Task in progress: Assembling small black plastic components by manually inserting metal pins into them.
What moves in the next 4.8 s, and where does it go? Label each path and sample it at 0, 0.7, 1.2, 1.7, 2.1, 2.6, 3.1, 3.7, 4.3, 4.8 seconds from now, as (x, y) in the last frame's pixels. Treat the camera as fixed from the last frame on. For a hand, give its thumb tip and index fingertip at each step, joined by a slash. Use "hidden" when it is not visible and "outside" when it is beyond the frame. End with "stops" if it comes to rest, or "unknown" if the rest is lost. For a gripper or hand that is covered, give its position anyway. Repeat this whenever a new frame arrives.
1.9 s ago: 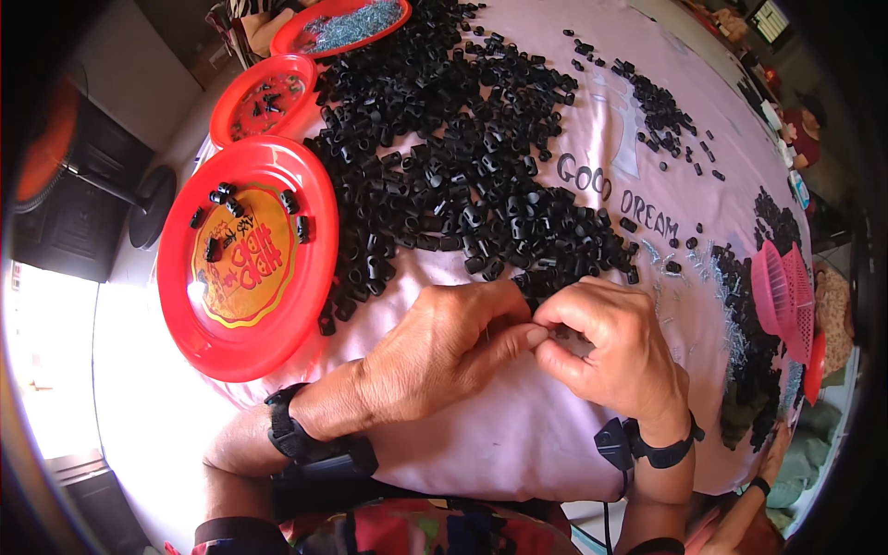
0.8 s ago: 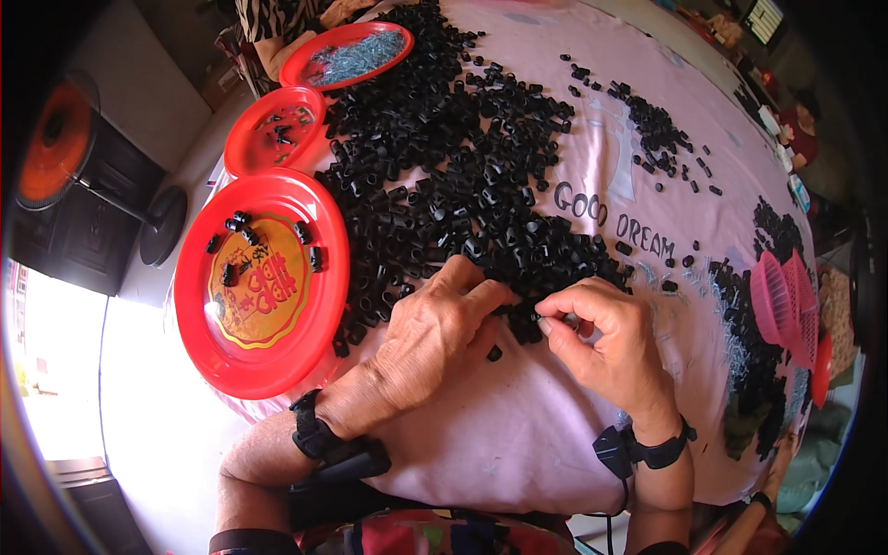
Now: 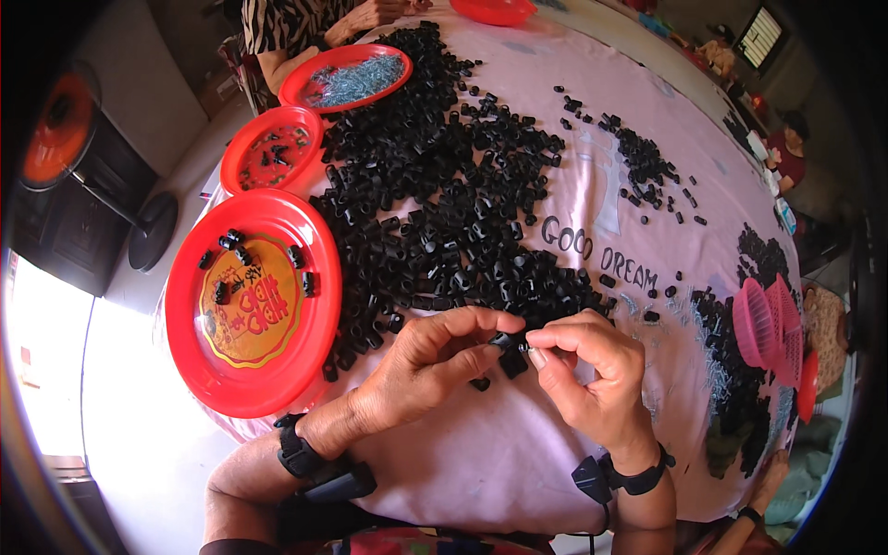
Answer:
black plastic housing: (501, 343) (507, 355) (510, 356) (475, 300) (479, 306) (484, 325) (488, 337) (494, 345) (498, 354) (501, 363)
black plastic plunger: hidden hidden hidden (520, 351) (501, 357) (492, 358) (520, 339) (510, 346) (514, 353) (515, 361)
left hand: (494, 350)/(512, 317) (499, 357)/(512, 339) (494, 356)/(513, 343) (458, 302)/(469, 291) (465, 307)/(475, 297) (472, 326)/(486, 311) (479, 340)/(491, 326) (491, 346)/(501, 338) (496, 360)/(504, 343) (499, 372)/(502, 355)
right hand: (537, 354)/(532, 336) (529, 364)/(528, 352) (531, 362)/(522, 343) (534, 349)/(528, 336) (515, 364)/(508, 351) (497, 367)/(500, 357) (530, 348)/(522, 327) (519, 356)/(514, 333) (524, 362)/(518, 338) (525, 369)/(522, 352)

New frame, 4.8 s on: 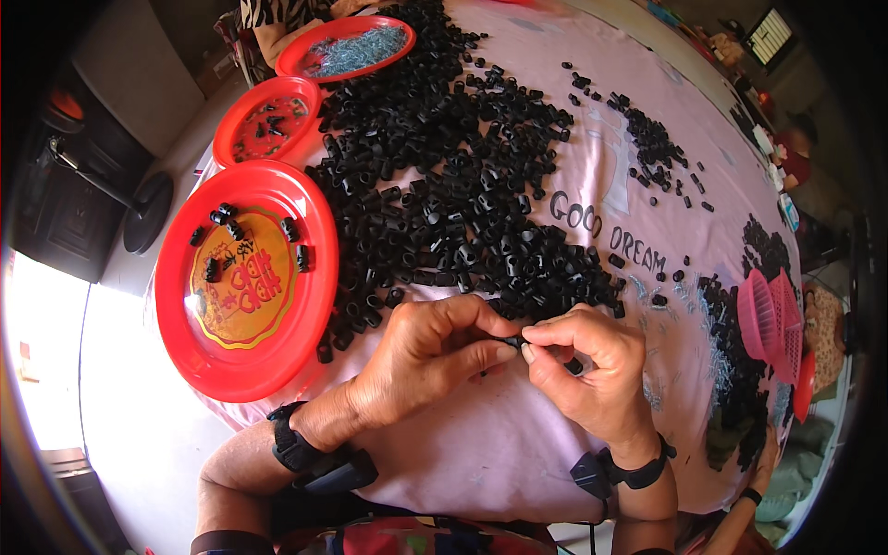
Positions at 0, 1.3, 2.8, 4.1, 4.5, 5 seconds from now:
left hand: (505, 352)/(508, 334) (509, 327)/(516, 342) (390, 247)/(430, 260) outside outside (480, 553)/(477, 509)
right hand: (533, 351)/(530, 332) (511, 354)/(519, 307) (525, 348)/(534, 329) (626, 343)/(632, 339) (612, 366)/(621, 360) (578, 327)/(578, 319)

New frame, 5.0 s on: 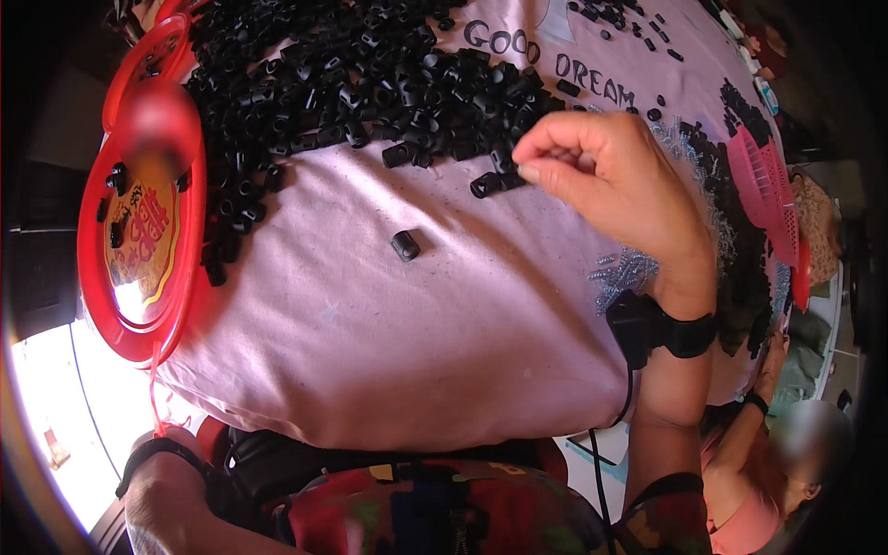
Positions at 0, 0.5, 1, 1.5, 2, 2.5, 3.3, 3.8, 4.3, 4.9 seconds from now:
black plastic housing: (405, 246) (405, 246) (405, 246) (405, 246) (401, 197) (397, 151) (376, 121) (363, 104) (291, 65) (394, 144)
small metal spring: hidden hidden hidden hidden (493, 154) (481, 163) (462, 180) hidden hidden hidden
black plastic plunger: hidden hidden hidden hidden hidden hidden hidden hidden (438, 209) (459, 165)
left hand: outside/(306, 510) (268, 420)/(260, 249) (369, 195)/(427, 109) (373, 207)/(403, 162) (397, 268)/(421, 227) (413, 194)/(424, 178) unknown
right hand: (535, 173)/(533, 164) (519, 132)/(518, 131) (518, 127)/(510, 120) (506, 145)/(508, 138) (509, 153)/(499, 138) (499, 162)/(494, 148) (489, 184)/(457, 151) (479, 184)/(454, 146) (470, 209)/(450, 190) (475, 171)/(453, 129)

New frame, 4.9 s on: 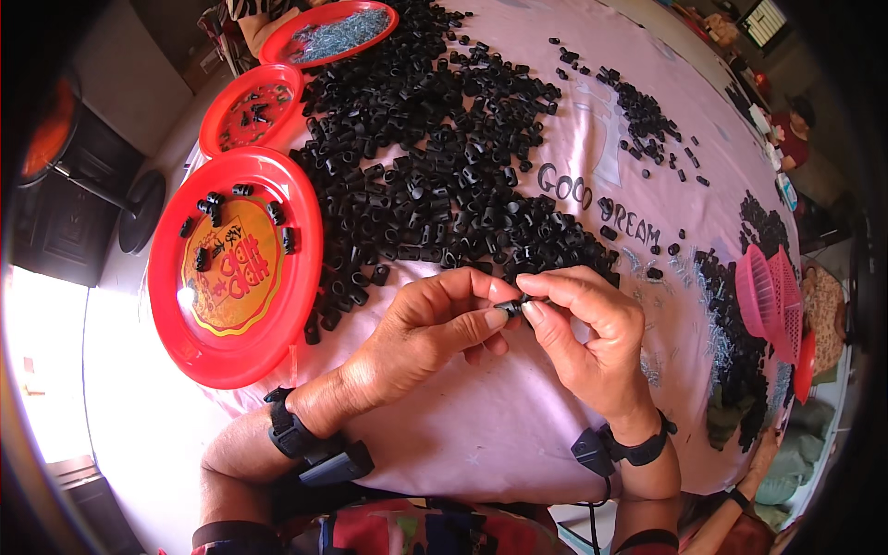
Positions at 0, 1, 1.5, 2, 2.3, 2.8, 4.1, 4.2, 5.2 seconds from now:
black plastic housing: (508, 309) (506, 321) (504, 327) (501, 306) (499, 304) hidden (499, 325) (498, 325) hidden
black plastic plunger: (524, 301) (517, 320) (514, 325) hidden hidden hidden hidden hidden hidden
left hand: (499, 313)/(513, 300) (497, 335)/(503, 314) (492, 343)/(494, 319) (492, 306)/(495, 296) (488, 305)/(495, 303) (484, 324)/(494, 322) (481, 306)/(507, 337) (482, 310)/(506, 340) (415, 289)/(432, 270)
right hand: (534, 305)/(526, 277) (525, 325)/(523, 304) (519, 332)/(524, 314) (510, 326)/(509, 289) (506, 328)/(510, 285) (485, 353)/(501, 293) (498, 340)/(513, 301) (496, 340)/(510, 301) (586, 297)/(582, 297)

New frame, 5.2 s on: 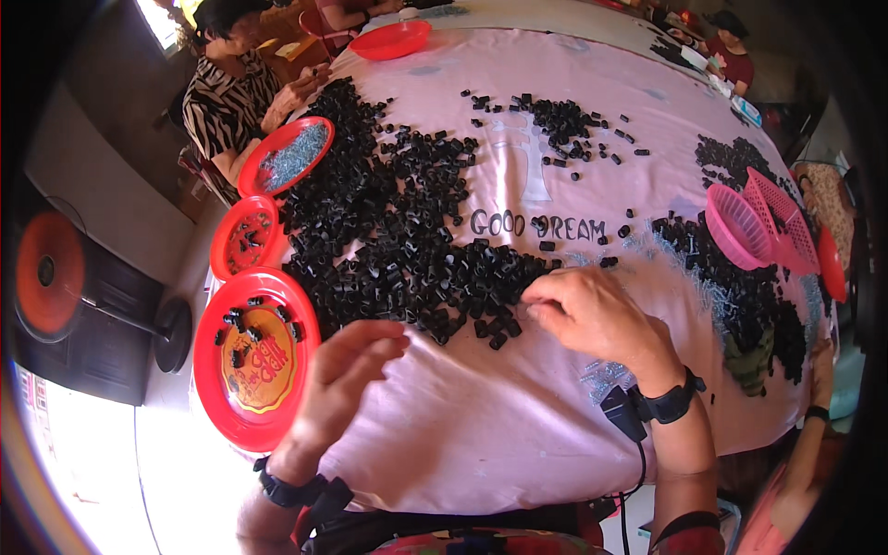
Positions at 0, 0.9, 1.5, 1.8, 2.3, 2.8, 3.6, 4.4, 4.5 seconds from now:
black plastic housing: hidden hidden hidden hidden (452, 357) (452, 357) (468, 362) stops
small metal spring: hidden hidden (495, 318) (514, 285) (509, 307) (497, 326) (476, 361) (468, 362) (467, 360)
left hand: (386, 344)/(400, 327) (574, 368)/(582, 356) (484, 320)/(487, 312) (463, 355)/(477, 305) (431, 345)/(438, 323) (426, 369)/(427, 351) (470, 374)/(471, 349) (460, 368)/(471, 352) (461, 369)/(472, 352)
right hand: (540, 308)/(540, 309) (582, 282)/(587, 285) (504, 322)/(503, 308) (519, 288)/(519, 283) (519, 309)/(518, 299) (509, 325)/(504, 319) (493, 363)/(479, 350) (486, 359)/(450, 334) (484, 361)/(452, 336)

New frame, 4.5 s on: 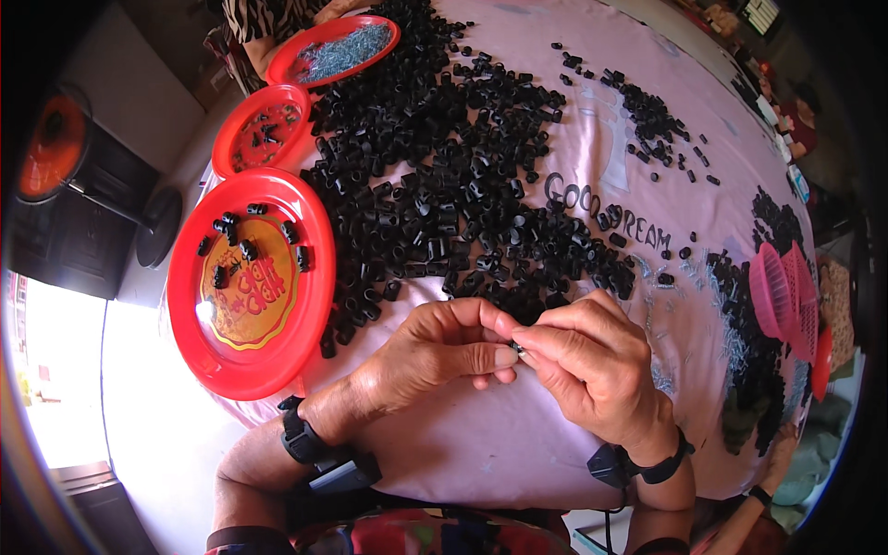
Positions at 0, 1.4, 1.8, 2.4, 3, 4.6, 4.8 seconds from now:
black plastic housing: (513, 348) (496, 303) (514, 335) (513, 333) (512, 335) (518, 346) (519, 333)
black plastic plunger: hidden (513, 324) (536, 322) (539, 325) (527, 333) (525, 343) hidden
left hand: (503, 354)/(516, 336) (487, 316)/(499, 289) (504, 347)/(520, 320) (511, 345)/(518, 320) (510, 350)/(516, 323) (503, 359)/(509, 338) (514, 338)/(516, 322)
right hand: (532, 353)/(516, 320) (538, 334)/(516, 313) (543, 328)/(535, 302) (545, 338)/(542, 309) (544, 341)/(531, 314) (531, 354)/(530, 335) (531, 347)/(527, 318)

